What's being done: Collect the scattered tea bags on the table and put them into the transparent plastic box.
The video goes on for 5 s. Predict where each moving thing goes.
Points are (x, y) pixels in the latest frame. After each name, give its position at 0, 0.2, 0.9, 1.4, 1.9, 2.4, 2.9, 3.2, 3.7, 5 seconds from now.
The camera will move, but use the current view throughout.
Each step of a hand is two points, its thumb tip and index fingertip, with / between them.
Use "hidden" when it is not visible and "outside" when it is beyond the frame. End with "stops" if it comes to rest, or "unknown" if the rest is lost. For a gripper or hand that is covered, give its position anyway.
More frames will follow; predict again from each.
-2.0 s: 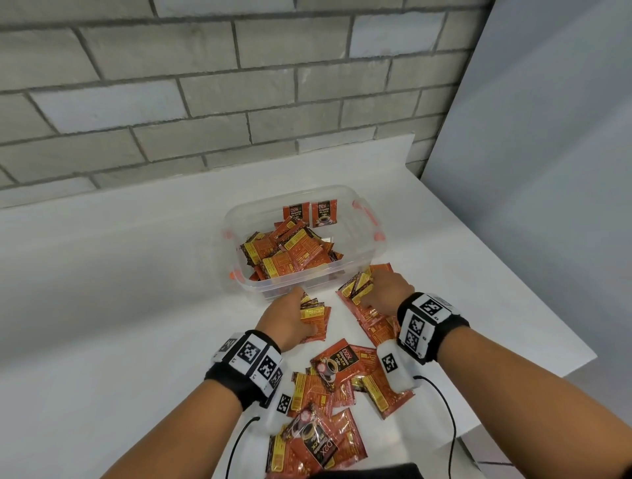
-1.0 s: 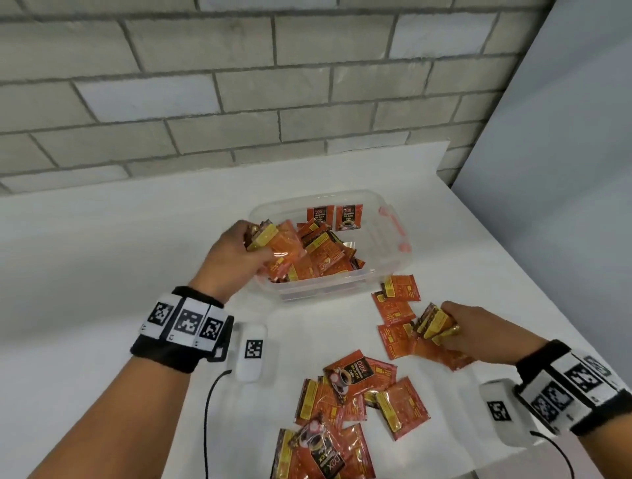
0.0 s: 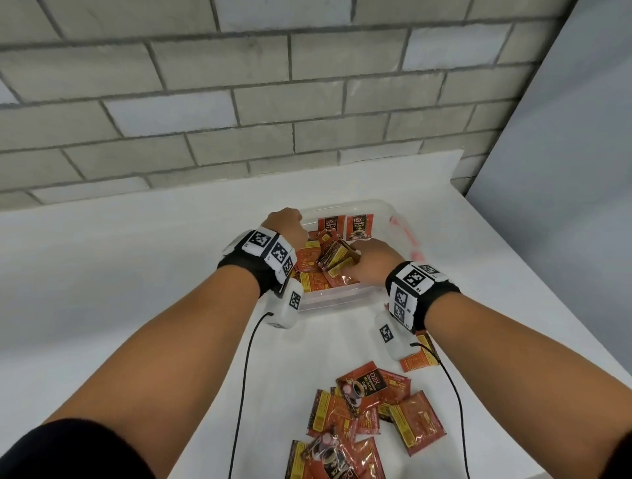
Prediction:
third handful of orange sachets: (421, 354) (421, 354) (421, 354) (405, 355) (371, 336) (369, 377) (375, 373) (340, 315) (308, 252) hidden
fourth handful of orange sachets: (413, 300) (413, 300) (418, 305) (448, 302) (422, 325) (419, 415) (417, 402) (416, 331) (337, 247) (340, 270)
left hand: (300, 232)/(298, 216) (310, 232)/(312, 222) (417, 347)/(406, 330) (398, 355)/(389, 315) (371, 335)/(360, 332) (366, 382)/(356, 355) (373, 402)/(363, 361) (354, 327)/(347, 303) (315, 265)/(298, 251) (335, 442)/(331, 389)
right hand: (339, 270)/(344, 261) (354, 257)/(359, 238) (415, 313)/(423, 298) (432, 308)/(447, 280) (413, 338)/(428, 310) (423, 434)/(405, 386) (417, 414)/(421, 392) (422, 331)/(421, 325) (344, 253)/(346, 244) (386, 391)/(381, 353)

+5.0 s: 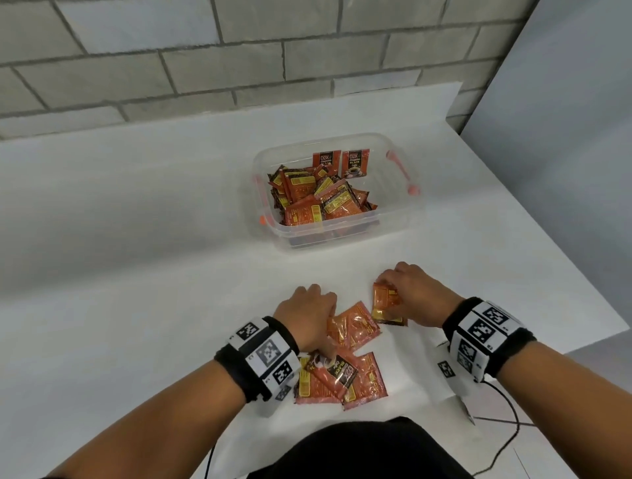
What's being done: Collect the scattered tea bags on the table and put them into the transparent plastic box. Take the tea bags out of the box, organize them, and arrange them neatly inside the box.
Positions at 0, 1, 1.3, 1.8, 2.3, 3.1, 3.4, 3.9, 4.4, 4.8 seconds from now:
transparent plastic box: (336, 190) (336, 190) (336, 190) (336, 190) (336, 190) (336, 190) (336, 190) (346, 208) (364, 295) (362, 315)
fifth handful of orange sachets: (333, 333) (305, 307) (325, 374) (318, 348) (306, 200) (302, 186) (317, 338) stops
sixth handful of orange sachets: (389, 303) (364, 328) (360, 374) (358, 348) (389, 191) (318, 158) (314, 162) (343, 279) stops
left hand: (337, 357)/(332, 314) (319, 319)/(312, 287) (327, 391)/(332, 352) (331, 355)/(331, 327) (298, 184)/(296, 168) (301, 170)/(303, 169) (279, 181)/(265, 163) (284, 225)/(268, 189) (284, 310)/(270, 265) (276, 290)/(265, 259)
right hand: (382, 314)/(378, 282) (366, 350)/(354, 317) (372, 388)/(353, 349) (368, 354)/(363, 335) (391, 197)/(389, 195) (311, 160)/(334, 171) (323, 172)/(328, 168) (362, 193)/(369, 186) (392, 299)/(380, 265) (412, 283)/(401, 274)

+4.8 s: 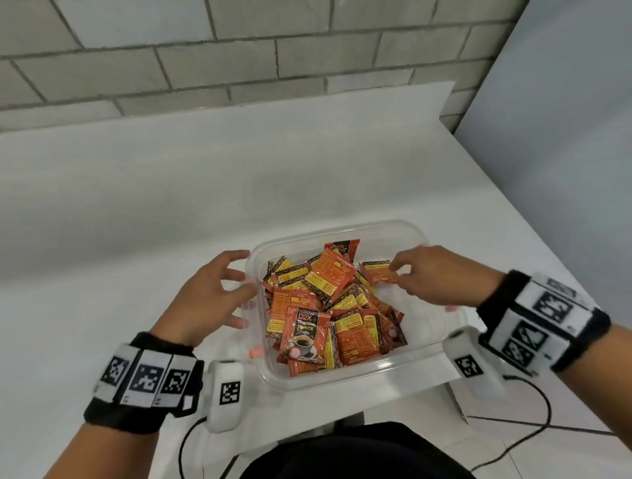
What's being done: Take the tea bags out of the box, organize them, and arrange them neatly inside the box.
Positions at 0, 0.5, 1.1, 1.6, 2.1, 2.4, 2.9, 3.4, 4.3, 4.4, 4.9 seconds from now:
heap of orange sachets: (331, 310) (331, 310) (331, 310) (331, 310) (309, 309) (319, 308) (313, 308) stops
right hand: (394, 274)/(385, 266) (392, 274)/(380, 266) (358, 251)/(366, 255) (382, 263)/(392, 255) (309, 257)/(306, 266) (354, 236)/(369, 247) (320, 272)/(342, 290) (333, 258)/(349, 276) (344, 220)/(357, 250) (329, 217)/(341, 253) (339, 240)/(352, 265)

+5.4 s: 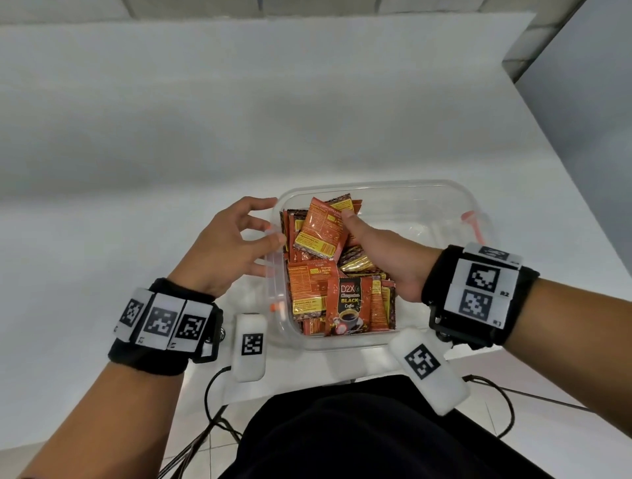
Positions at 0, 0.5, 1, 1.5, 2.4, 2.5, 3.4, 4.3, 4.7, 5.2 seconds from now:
heap of orange sachets: (337, 269) (339, 266) (369, 290) stops
stack of orange sachets: hidden hidden (367, 303) (366, 305) (389, 277) (393, 277) (420, 178) (403, 177) (404, 182) (399, 188)
orange and black D2X sachet: (349, 304) (349, 304) (349, 304) (349, 306) (372, 273) (377, 273) (430, 171) (482, 166) (476, 189) (495, 186)
left hand: (286, 234)/(279, 200) (283, 235)/(278, 200) (283, 234)/(278, 200) (283, 234)/(278, 200) (284, 233)/(277, 200) (284, 233)/(277, 200) (453, 185)/(432, 162) (425, 198)/(445, 162) (441, 210)/(450, 181) (431, 213)/(436, 186)
right hand: (339, 200)/(345, 235) (359, 201)/(353, 247) (376, 257)/(384, 246) (357, 304)/(367, 271) (377, 293)/(363, 253) (379, 292)/(366, 256) (428, 195)/(408, 141) (464, 173)/(449, 146) (461, 196)/(444, 179) (480, 189)/(460, 168)

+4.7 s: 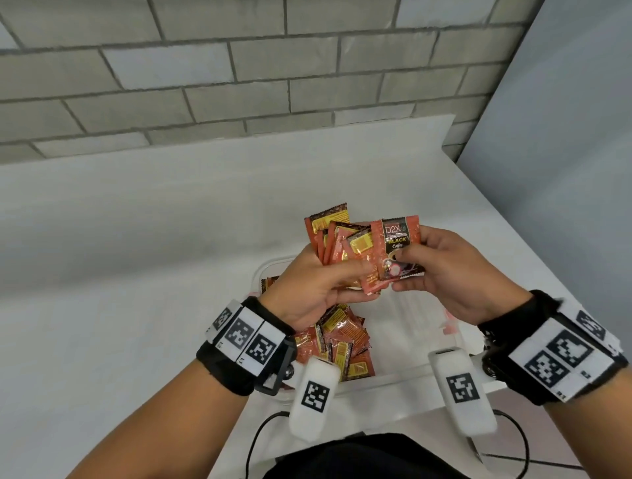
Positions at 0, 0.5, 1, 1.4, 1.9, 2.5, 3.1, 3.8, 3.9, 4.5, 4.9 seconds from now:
stack of orange sachets: (343, 247) (339, 252) (342, 242) (344, 246) (359, 241) (353, 249) (356, 245) (321, 229) (309, 222) (297, 226) (299, 228)
orange and black D2X sachet: (396, 248) (408, 244) (406, 234) (395, 242) (379, 229) (356, 247) (360, 248) (354, 255) (361, 255) (375, 281) (373, 276)
left hand: (374, 266)/(377, 244) (364, 268)/(368, 248) (350, 247)/(361, 236) (341, 235)/(360, 234) (356, 210)/(380, 256) (371, 244)/(377, 246) (372, 234)/(386, 234) (347, 233)/(349, 227) (333, 212)/(334, 212) (312, 210)/(316, 213) (315, 213)/(319, 216)
right hand: (392, 254)/(375, 242) (404, 247)/(386, 234) (399, 239)/(382, 227) (389, 246)/(373, 233) (373, 232)/(358, 217) (341, 291)/(352, 177) (335, 289)/(342, 195) (373, 236)/(364, 234) (379, 239)/(373, 243) (396, 264)/(391, 268) (397, 260)/(393, 263)

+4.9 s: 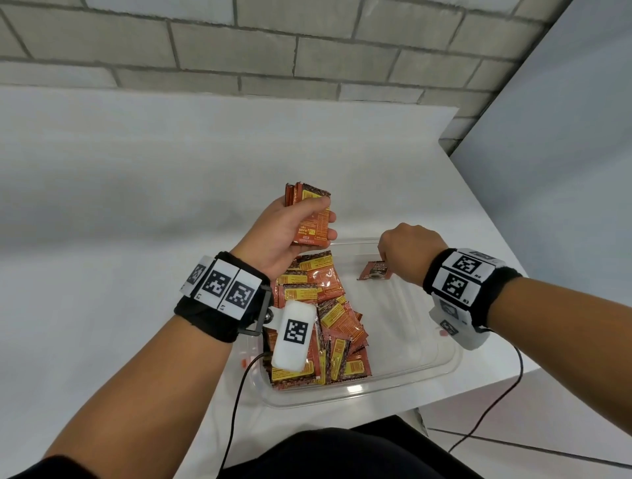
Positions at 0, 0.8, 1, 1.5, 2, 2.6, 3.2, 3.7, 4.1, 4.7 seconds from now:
stack of orange sachets: (309, 214) (320, 224) (336, 235) (340, 235) (355, 240) (325, 224) (325, 229) (325, 228) (331, 235) (354, 245)
orange and black D2X sachet: hidden (325, 227) (348, 238) (372, 238) (381, 259) (383, 267) (377, 270) (376, 270) (381, 269) (381, 269)
orange and black D2X sachet: hidden hidden hidden hidden hidden (327, 225) (327, 230) (327, 229) (334, 236) (391, 217)
left hand: (329, 199)/(331, 203) (329, 213)/(335, 214) (349, 230)/(355, 222) (364, 224)/(374, 228) (381, 248)/(390, 238) (345, 211)/(346, 213) (343, 215)/(346, 217) (344, 211)/(346, 215) (341, 225)/(345, 223) (374, 209)/(384, 224)
right hand: (400, 256)/(394, 259) (384, 249)/(398, 253) (374, 204)/(367, 198) (385, 257)/(387, 251) (391, 245)/(383, 219) (400, 252)/(392, 255) (395, 248)/(399, 254) (396, 243)/(398, 250) (394, 219)/(399, 222) (409, 221)/(418, 217)

